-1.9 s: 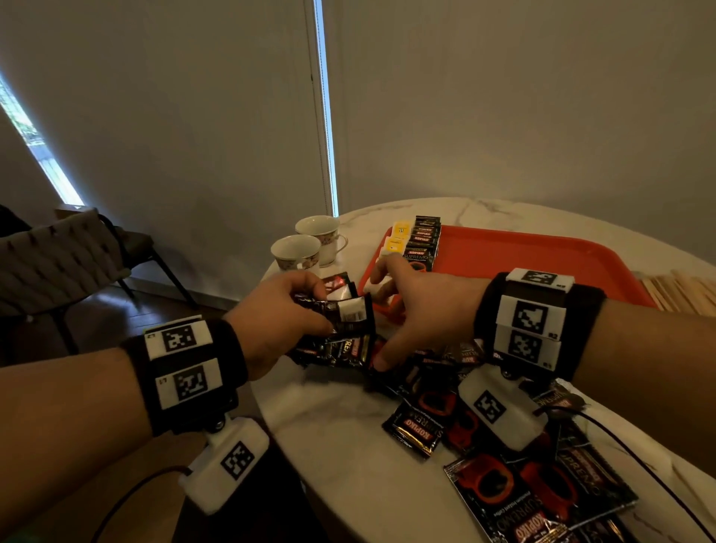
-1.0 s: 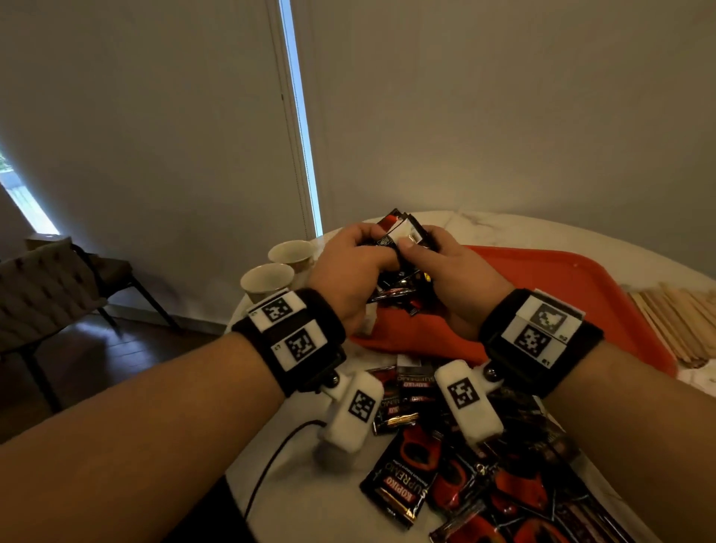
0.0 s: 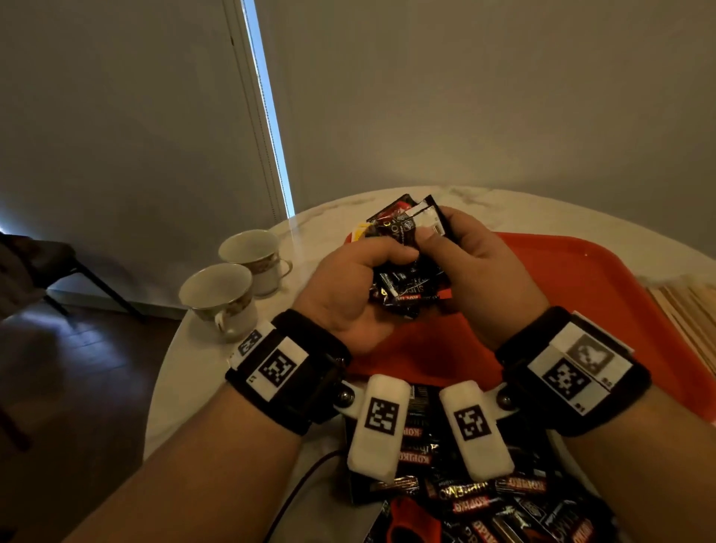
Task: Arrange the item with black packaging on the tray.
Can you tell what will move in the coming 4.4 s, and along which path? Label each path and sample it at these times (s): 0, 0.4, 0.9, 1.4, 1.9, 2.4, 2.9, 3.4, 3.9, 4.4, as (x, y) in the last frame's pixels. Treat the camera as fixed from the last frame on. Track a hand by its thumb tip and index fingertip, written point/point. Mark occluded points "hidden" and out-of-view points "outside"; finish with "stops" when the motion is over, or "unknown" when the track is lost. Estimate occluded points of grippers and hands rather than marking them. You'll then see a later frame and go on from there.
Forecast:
bunch of black coffee sachets: (407, 251) (377, 232) (367, 237) (370, 232) (365, 233) (334, 209) (325, 208) (354, 225) (365, 232) (355, 226)
black Kopiko coffee sachet: hidden (422, 233) (428, 226) (412, 229) (415, 239) (401, 263) (356, 305) stops
black Kopiko coffee sachet: hidden hidden hidden hidden hidden (357, 200) (348, 198) (384, 215) (433, 196) (392, 229)
left hand: (416, 259)/(437, 231) (389, 211)/(390, 211) (379, 244)/(376, 215) (395, 246)/(381, 215) (385, 266)/(381, 223) (354, 232)/(339, 212) (343, 229)/(327, 209) (377, 247)/(365, 218) (392, 263)/(386, 230) (387, 233)/(374, 214)
right hand: (419, 224)/(410, 212) (424, 227)/(428, 215) (440, 215)/(460, 199) (413, 243)/(413, 228) (449, 218)/(435, 221) (434, 267)/(432, 260) (393, 290)/(402, 290) (416, 229)/(409, 244) (460, 208)/(480, 202) (413, 263)/(401, 251)

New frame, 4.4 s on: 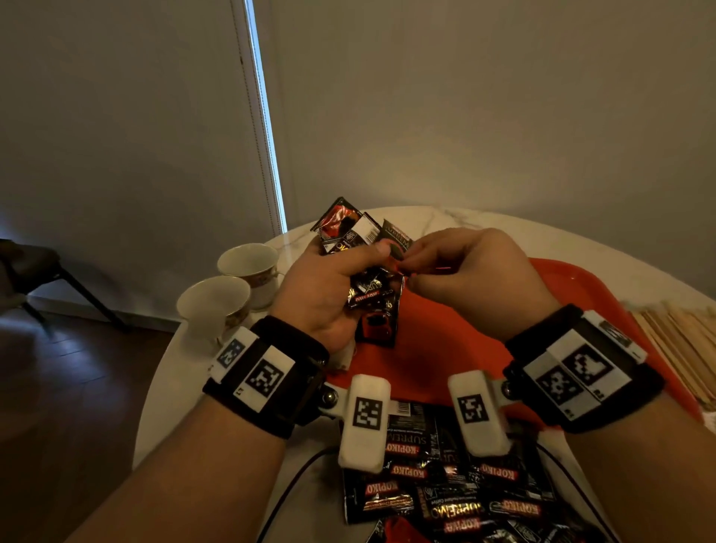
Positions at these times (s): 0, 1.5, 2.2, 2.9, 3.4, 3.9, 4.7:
bunch of black coffee sachets: (357, 244) (317, 225) (322, 226) (321, 229) (322, 229) (328, 232) (353, 255)
black Kopiko coffee sachet: (393, 249) (369, 328) (369, 327) (363, 337) (360, 338) (370, 330) (370, 330)
black Kopiko coffee sachet: hidden (328, 222) (332, 224) (332, 226) (333, 226) (341, 233) (383, 245)
left hand: (388, 252)/(375, 233) (346, 242)/(329, 219) (347, 245)/(333, 221) (347, 246)/(330, 223) (347, 245)/(331, 222) (352, 251)/(333, 225) (368, 218)/(371, 229)
right hand: (412, 282)/(401, 270) (410, 321)/(406, 319) (404, 305)/(402, 302) (403, 317)/(400, 320) (403, 299)/(397, 298) (408, 298)/(404, 295) (414, 253)/(416, 251)

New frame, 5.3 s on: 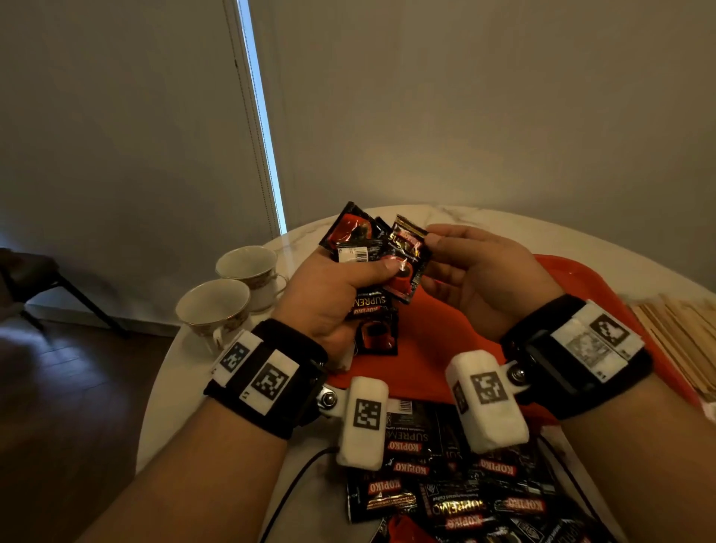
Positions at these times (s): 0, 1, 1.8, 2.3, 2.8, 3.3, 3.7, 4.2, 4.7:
bunch of black coffee sachets: (358, 246) (333, 244) (346, 252) (338, 239) (355, 240) (327, 228) (328, 228) (327, 231) (358, 244)
black Kopiko coffee sachet: (403, 259) (374, 341) (377, 343) (377, 343) (377, 343) hidden hidden hidden hidden
black Kopiko coffee sachet: hidden (341, 269) (397, 253) (396, 253) (403, 256) (389, 324) (376, 341) stops
left hand: (400, 271)/(393, 245) (342, 240)/(344, 237) (372, 266)/(365, 250) (355, 249)/(344, 232) (389, 268)/(374, 238) (347, 238)/(338, 235) (350, 240)/(339, 231) (349, 240)/(337, 230) (371, 253)/(367, 240)
right hand: (425, 244)/(426, 235) (402, 307)/(402, 309) (436, 244)/(420, 227) (418, 248)/(421, 248) (434, 232)/(428, 234) (416, 323)/(416, 311) (397, 335)/(400, 327) (405, 336)/(404, 335) (399, 266)/(402, 270)

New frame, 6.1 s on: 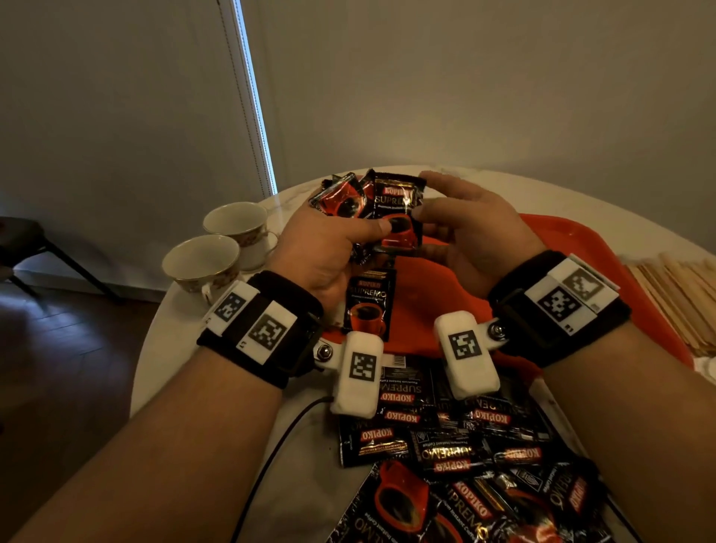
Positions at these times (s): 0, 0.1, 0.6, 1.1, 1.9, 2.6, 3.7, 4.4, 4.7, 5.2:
bunch of black coffee sachets: (343, 202) (339, 201) (327, 202) (329, 200) (357, 207) (331, 213) (340, 193) (331, 196) (324, 195) (329, 198)
black Kopiko coffee sachet: (396, 210) (390, 211) (429, 208) (412, 207) hidden hidden hidden hidden hidden (413, 193)
black Kopiko coffee sachet: hidden hidden hidden hidden (376, 194) (392, 188) (406, 185) (398, 192) (414, 172) (421, 217)
left hand: (387, 231)/(380, 205) (381, 224)/(372, 204) (339, 205)/(339, 203) (340, 206)/(338, 201) (369, 218)/(360, 195) (337, 215)/(336, 185) (378, 202)/(356, 184) (367, 221)/(348, 192) (354, 210)/(343, 197) (344, 211)/(340, 191)
right hand: (418, 217)/(412, 184) (407, 225)/(405, 203) (435, 211)/(440, 210) (425, 213)/(431, 214) (394, 180)/(391, 197) (419, 191)/(413, 174) (385, 213)/(377, 202) (408, 170)/(393, 185) (414, 195)/(416, 187) (435, 223)/(442, 228)

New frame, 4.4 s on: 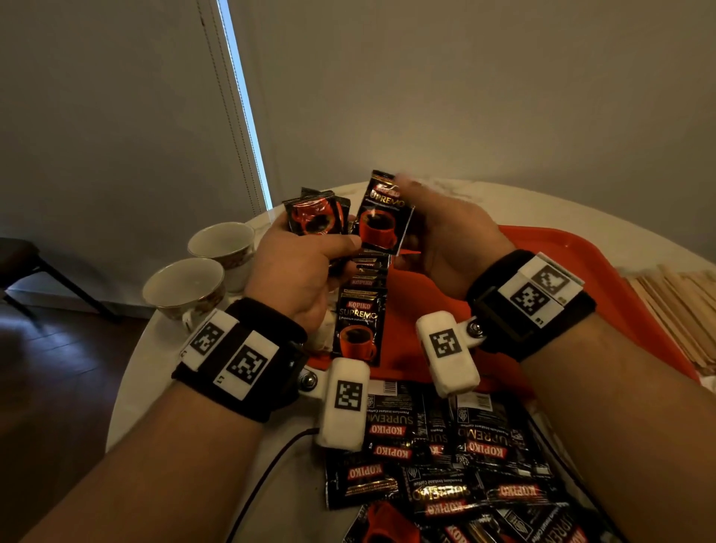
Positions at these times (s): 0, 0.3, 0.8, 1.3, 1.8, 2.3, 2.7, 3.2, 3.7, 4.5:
bunch of black coffee sachets: (318, 216) (311, 215) (316, 218) (317, 217) (346, 230) (335, 227) (343, 219) (340, 217) (321, 225) (322, 223)
black Kopiko coffee sachet: (384, 213) (399, 191) (411, 233) (404, 234) (394, 226) stops
black Kopiko coffee sachet: hidden hidden hidden hidden hidden (380, 221) (393, 230) (390, 217) (433, 212) (408, 245)
left hand: (355, 241)/(335, 211) (342, 230)/(332, 215) (332, 231)/(328, 210) (330, 230)/(330, 211) (358, 230)/(348, 217) (362, 229)/(355, 213) (372, 234)/(365, 214) (370, 235)/(365, 216) (330, 237)/(333, 222) (330, 237)/(330, 219)
right hand: (395, 188)/(382, 203) (403, 213)/(405, 204) (428, 239)/(435, 243) (422, 235)/(428, 237) (405, 202)/(411, 216) (408, 219)/(403, 213) (414, 207)/(410, 207) (415, 195)/(412, 203) (438, 224)/(443, 223) (420, 241)/(428, 251)

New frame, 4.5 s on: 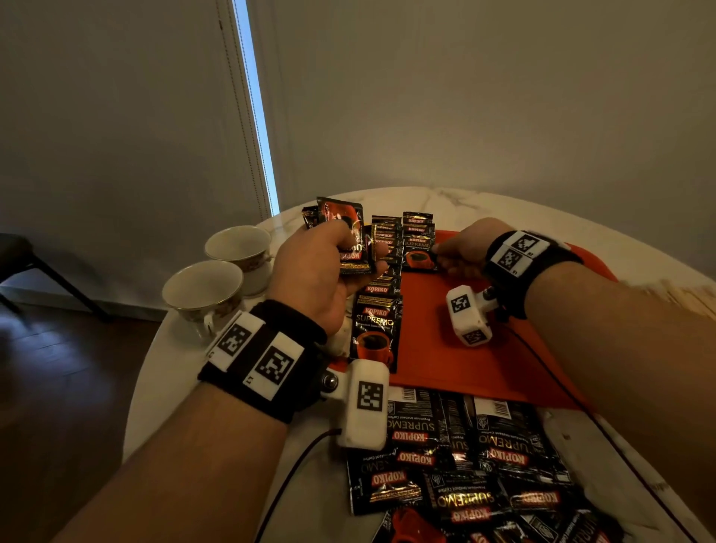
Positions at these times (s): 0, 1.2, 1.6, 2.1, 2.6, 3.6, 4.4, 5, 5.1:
bunch of black coffee sachets: (343, 230) (372, 236) (351, 231) (338, 226) (339, 227) (366, 236) (339, 231) stops
black Kopiko coffee sachet: (420, 253) hidden hidden (419, 238) stops
black Kopiko coffee sachet: hidden (423, 249) (418, 209) (424, 264) (419, 264) (420, 250) stops
black Kopiko coffee sachet: hidden hidden hidden (368, 242) (368, 243) (415, 247) (425, 270) (420, 279) (420, 279)
left hand: (351, 244)/(351, 226) (408, 260)/(401, 234) (385, 239)/(379, 227) (357, 241)/(354, 226) (358, 239)/(354, 225) (397, 262)/(395, 240) (362, 242)/(364, 231) stops
right hand: (431, 249)/(439, 259) (439, 207)/(435, 208) (431, 222)/(429, 208) (442, 262)/(444, 261) (438, 255)/(442, 259) (434, 219)/(432, 218) (446, 269)/(440, 267) stops

